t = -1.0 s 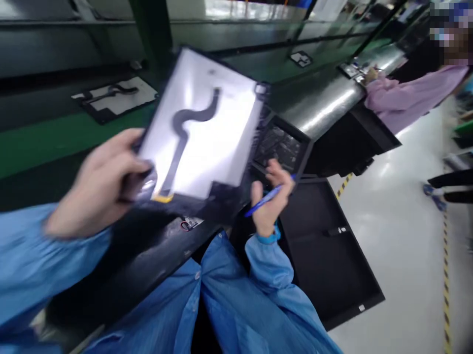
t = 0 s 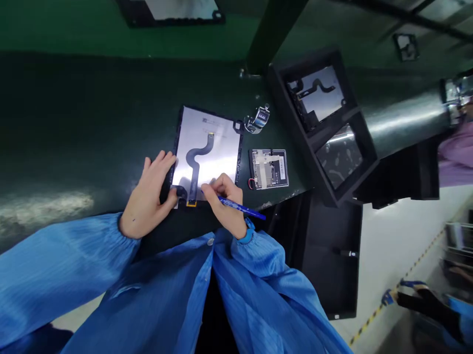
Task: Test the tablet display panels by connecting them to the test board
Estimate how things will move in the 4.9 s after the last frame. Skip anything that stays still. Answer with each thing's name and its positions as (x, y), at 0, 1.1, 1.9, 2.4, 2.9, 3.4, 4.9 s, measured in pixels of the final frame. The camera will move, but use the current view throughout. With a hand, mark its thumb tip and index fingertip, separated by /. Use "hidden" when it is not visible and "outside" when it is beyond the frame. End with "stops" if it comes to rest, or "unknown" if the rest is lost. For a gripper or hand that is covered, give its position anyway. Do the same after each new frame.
blue marker pen: (241, 207) (237, 161) (281, 195) (272, 181) (271, 192) (276, 186) (274, 186)
test circuit board: (269, 169) (269, 169) (269, 169) (260, 181) (272, 182) (263, 183) (264, 183)
left hand: (175, 188)/(179, 155) (194, 192)/(201, 176) (237, 213)/(241, 202) (242, 186)/(242, 177) (241, 183)/(244, 178) (241, 181)/(239, 179) (240, 181)/(239, 180)
right hand: (203, 187)/(217, 199) (216, 147)/(221, 137) (249, 205)/(260, 197) (266, 172)/(270, 161) (255, 179)/(262, 182) (267, 169)/(270, 173) (265, 170)/(268, 174)

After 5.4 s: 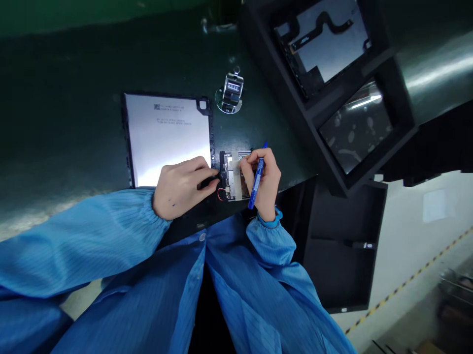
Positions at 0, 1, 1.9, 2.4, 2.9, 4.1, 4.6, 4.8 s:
tablet display panel with flex cable: (169, 141) (171, 157) (151, 147) (154, 165) (156, 166) (161, 167) (171, 172) (168, 172)
blue marker pen: (258, 178) (225, 189) (225, 193) (269, 182) (268, 183) (225, 209) (234, 154) (226, 231)
clear protective film: hidden hidden (146, 150) (153, 165) (154, 166) (155, 166) (147, 176) (126, 185)
left hand: (215, 176)/(217, 174) (97, 181)/(115, 169) (88, 140)/(135, 136) (89, 155)/(120, 151) (90, 152)/(126, 146) (89, 169)/(118, 165) (93, 173)/(130, 169) (83, 175)/(126, 169)
right hand: (242, 161)/(248, 164) (201, 212)/(202, 150) (200, 169)/(220, 104) (264, 162)/(255, 164) (262, 164)/(256, 170) (198, 184)/(227, 134) (207, 127)/(210, 137) (185, 202)/(192, 209)

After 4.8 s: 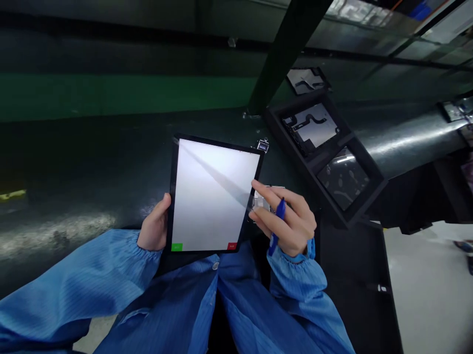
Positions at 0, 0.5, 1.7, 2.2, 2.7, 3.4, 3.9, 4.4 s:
tablet display panel with flex cable: (213, 196) (209, 194) (213, 207) (213, 203) (208, 199) (203, 193) (199, 195) (195, 198)
blue marker pen: (276, 227) (287, 245) (258, 156) (259, 157) (270, 154) (252, 221) (288, 207) (284, 206)
clear protective film: (214, 197) (212, 213) (164, 155) (176, 154) (215, 197) (204, 189) (200, 192) (195, 195)
left hand: (171, 190)/(188, 191) (171, 184)/(193, 188) (178, 192)/(201, 193) (176, 182)/(201, 191) unknown
right hand: (250, 209)/(252, 214) (261, 229)/(262, 231) (244, 137)/(234, 132) (245, 136)/(230, 136) (269, 136)/(253, 127) (238, 204)/(228, 194) (279, 193)/(274, 193) (274, 193)/(269, 193)

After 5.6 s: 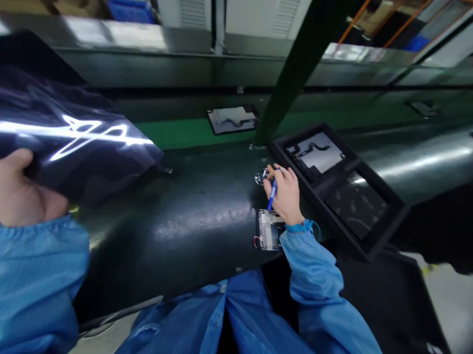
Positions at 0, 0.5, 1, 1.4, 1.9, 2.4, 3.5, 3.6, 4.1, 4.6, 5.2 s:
tablet display panel with flex cable: (357, 204) (357, 204) (357, 204) (357, 204) (364, 208) (322, 185) (220, 216) (219, 215) stops
blue marker pen: (273, 194) (311, 216) (380, 251) (362, 250) (372, 263) (368, 257) (253, 270) (248, 262) (247, 264) (236, 205) (281, 229)
right hand: (263, 181)/(263, 178) (298, 200)/(298, 196) (377, 244)/(397, 244) (365, 248)/(383, 242) (375, 253)/(383, 247) (375, 229)/(366, 209) (219, 244)/(232, 254) (215, 244)/(228, 257) (218, 243)/(228, 256) (222, 196)/(226, 193) (259, 220)/(261, 220)

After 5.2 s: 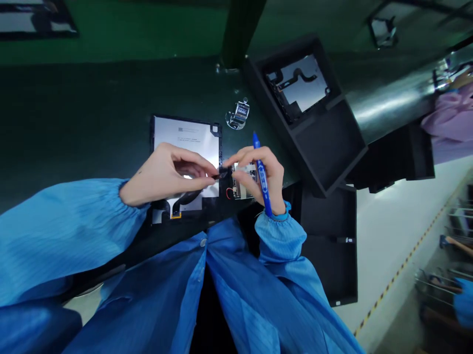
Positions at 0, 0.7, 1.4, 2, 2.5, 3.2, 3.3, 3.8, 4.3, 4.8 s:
tablet display panel with flex cable: (186, 167) (186, 167) (186, 167) (186, 167) (187, 171) (231, 163) (207, 157) (153, 169) (155, 170) (169, 166)
blue marker pen: (262, 174) (259, 179) (257, 178) (263, 177) (232, 189) (288, 180) (269, 179) (267, 186) (269, 186) (240, 207)
test circuit board: (246, 181) (245, 186) (251, 185) (244, 170) stops
clear protective film: hidden hidden hidden hidden hidden (235, 164) (211, 157) (155, 169) (156, 170) (167, 164)
left hand: (216, 181)/(219, 175) (225, 186)/(224, 186) (225, 188)/(224, 188) (227, 187)/(225, 183) (140, 193)/(140, 180) (150, 143)/(173, 145) (145, 143)/(175, 148) (106, 150)/(115, 148) (109, 151)/(126, 148) (112, 149)/(144, 153)
right hand: (234, 166)/(238, 166) (249, 163)/(243, 164) (245, 165)/(242, 165) (241, 173)/(247, 158) (212, 221)/(215, 161) (254, 165)/(279, 119) (238, 164)/(264, 118) (259, 172)/(259, 180) (247, 185)/(257, 178) (212, 209)/(224, 196)

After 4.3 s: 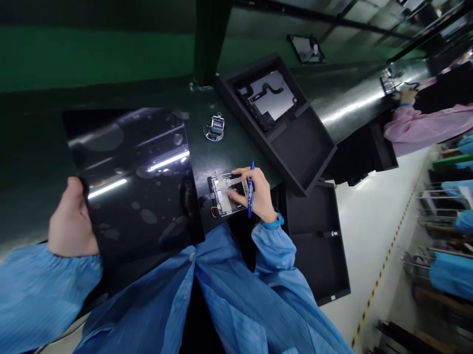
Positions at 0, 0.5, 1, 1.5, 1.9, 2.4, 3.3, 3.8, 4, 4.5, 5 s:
tablet display panel with flex cable: (137, 187) (150, 181) (156, 181) (168, 187) (171, 183) (169, 185) (171, 189) (172, 185) (173, 185) (170, 184) (168, 181)
blue marker pen: (251, 190) (223, 214) (215, 220) (223, 149) (238, 204) (245, 198) (201, 125) (206, 125) (206, 127) (210, 127) (238, 124)
clear protective film: (137, 187) (146, 179) (153, 181) (161, 185) (155, 186) (140, 196) (73, 148) (106, 140) (115, 138) (122, 133) (135, 164)
left hand: (82, 173)/(102, 167) (85, 171)/(121, 171) (89, 174)/(126, 172) (104, 182)/(133, 179) (103, 182)/(144, 178) (107, 176)/(154, 174) (119, 172)/(153, 171) (117, 164)/(155, 165) (116, 165)/(152, 164) (116, 162)/(153, 166) (116, 162)/(140, 157)
right hand: (230, 192)/(239, 184) (196, 219)/(206, 205) (186, 233)/(188, 217) (204, 132)/(204, 132) (206, 193)/(206, 194) (201, 196)/(208, 201) (177, 112)/(171, 91) (186, 109)/(180, 105) (184, 109)/(179, 108) (183, 108)/(177, 107) (234, 94)/(221, 77)

